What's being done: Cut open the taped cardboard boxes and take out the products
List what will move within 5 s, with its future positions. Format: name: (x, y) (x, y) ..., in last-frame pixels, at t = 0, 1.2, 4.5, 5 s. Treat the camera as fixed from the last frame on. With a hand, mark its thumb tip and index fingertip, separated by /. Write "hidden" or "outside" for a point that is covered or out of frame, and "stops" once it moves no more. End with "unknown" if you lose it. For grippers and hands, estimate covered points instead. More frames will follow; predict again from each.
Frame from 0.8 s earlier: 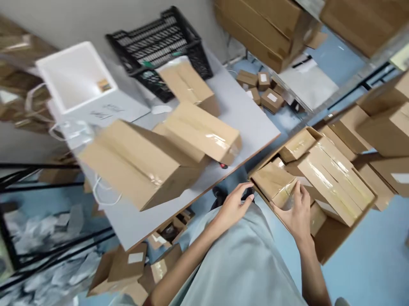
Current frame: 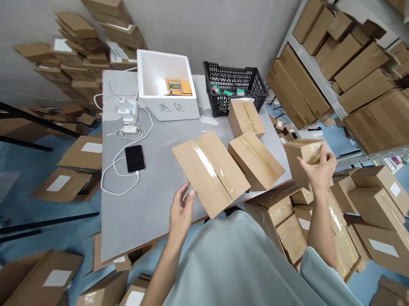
small taped cardboard box: (305, 160) (282, 171) stops
large taped cardboard box: (211, 173) (203, 156) (185, 134) (185, 129)
left hand: (192, 190)/(189, 184) (194, 165)/(182, 152) (175, 143)/(171, 136) (252, 169)/(244, 161)

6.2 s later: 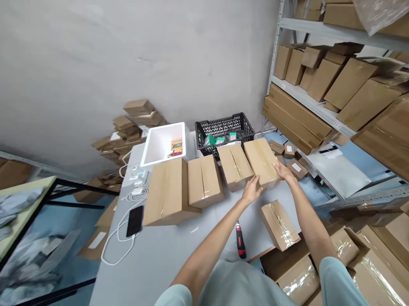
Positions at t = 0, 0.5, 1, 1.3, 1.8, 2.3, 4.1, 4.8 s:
small taped cardboard box: (279, 224) (279, 224) (251, 226) (199, 253) (181, 270) (180, 276) (184, 278) (187, 280)
left hand: (262, 188)/(259, 174) (260, 224)/(256, 215) (255, 242)/(254, 227) (197, 252)/(202, 240) (173, 290)/(175, 278) (177, 291)/(174, 280) (174, 296)/(179, 279) (173, 294)/(180, 281)
right hand: (268, 163)/(274, 161) (284, 193)/(283, 198) unknown

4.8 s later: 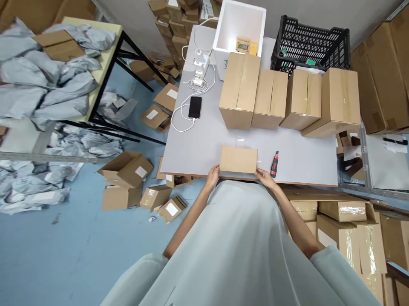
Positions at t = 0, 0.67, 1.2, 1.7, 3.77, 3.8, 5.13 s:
small taped cardboard box: (238, 162) (239, 165) (239, 164) (245, 162) (237, 155) (235, 156) (232, 156)
left hand: (219, 166)/(222, 163) (219, 166)/(221, 163) (221, 166)/(222, 163) (226, 162)/(228, 160) (220, 160)/(219, 153) (219, 160)/(217, 152) (217, 154)/(215, 152)
right hand: (251, 172)/(250, 166) (258, 169)/(256, 164) (257, 167)/(255, 164) (258, 164)/(257, 163) (251, 162)/(247, 161) (249, 162)/(245, 162) (246, 157)/(247, 153)

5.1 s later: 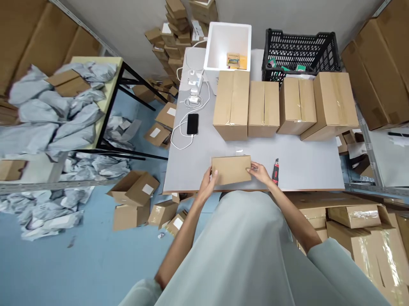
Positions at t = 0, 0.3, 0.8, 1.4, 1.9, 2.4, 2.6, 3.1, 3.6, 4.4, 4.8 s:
small taped cardboard box: (231, 169) (234, 170) (233, 174) (233, 174) (233, 174) (236, 174) (238, 173) (243, 170) stops
large taped cardboard box: (231, 104) (231, 104) (231, 102) (244, 101) stops
short taped cardboard box: (263, 108) (263, 108) (263, 108) (275, 103) stops
medium taped cardboard box: (297, 105) (297, 105) (297, 105) (304, 101) (302, 98) stops
red and black utility knife: (275, 172) (275, 172) (275, 172) (275, 172) (275, 172) (275, 170) (274, 169) (241, 174) (226, 175) (236, 171) (266, 164)
left hand: (216, 170)/(215, 167) (218, 172)/(216, 178) (224, 117)/(219, 116) (241, 112)/(234, 109) (235, 132)/(226, 126) (228, 181)/(215, 171) (233, 179)/(218, 168) (232, 178)/(224, 164) (232, 179)/(229, 168) stops
right hand: (246, 169)/(246, 164) (251, 174)/(253, 175) (320, 128)/(334, 129) (330, 121)/(349, 122) (295, 146)/(313, 142) (273, 174)/(277, 170) (274, 170)/(276, 168) (249, 173)/(248, 170) (237, 174)/(238, 171) (249, 173)/(250, 171) (274, 164)/(276, 162)

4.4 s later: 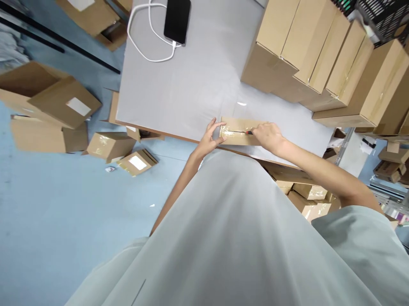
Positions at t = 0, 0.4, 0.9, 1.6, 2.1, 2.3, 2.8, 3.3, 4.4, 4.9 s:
small taped cardboard box: (243, 133) (244, 132) (243, 133) (235, 129) (234, 124) (227, 120) (228, 122) (228, 124) stops
red and black utility knife: (251, 132) (283, 135) (287, 140) (268, 133) (258, 126) (250, 122) (225, 127) (211, 127) (207, 126) (203, 123)
left hand: (228, 137)/(225, 124) (229, 138)/(226, 124) (225, 137)/(223, 124) (207, 134)/(205, 121) (213, 112)/(214, 109) (210, 104)/(211, 101) (212, 105)/(212, 104) (211, 107)/(212, 104) (215, 110)/(213, 106) (212, 108)/(213, 106)
right hand: (253, 138)/(252, 136) (281, 137)/(282, 136) (282, 142)/(283, 147) (260, 135)/(259, 141) (251, 129)/(250, 130) (246, 127)/(246, 128) (227, 136)/(230, 127) (215, 139)/(216, 125) (214, 144)/(215, 125) (208, 145)/(212, 129)

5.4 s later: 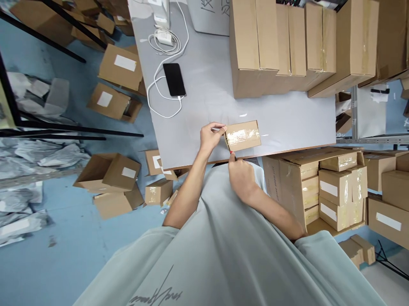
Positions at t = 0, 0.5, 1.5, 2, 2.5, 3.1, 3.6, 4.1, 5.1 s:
small taped cardboard box: (243, 136) (245, 135) (245, 133) (245, 135) (244, 135) (224, 144) (243, 137) stops
red and black utility knife: (250, 139) (270, 136) (264, 138) (265, 141) (282, 147) (252, 135) (271, 131) (236, 139) (235, 137)
left hand: (226, 128)/(225, 127) (229, 129)/(228, 127) (258, 139)/(257, 132) (259, 145)/(258, 133) (254, 147)/(253, 128) (213, 160)/(204, 135) (231, 154)/(220, 128) (230, 149)/(225, 133) (229, 149)/(225, 133)

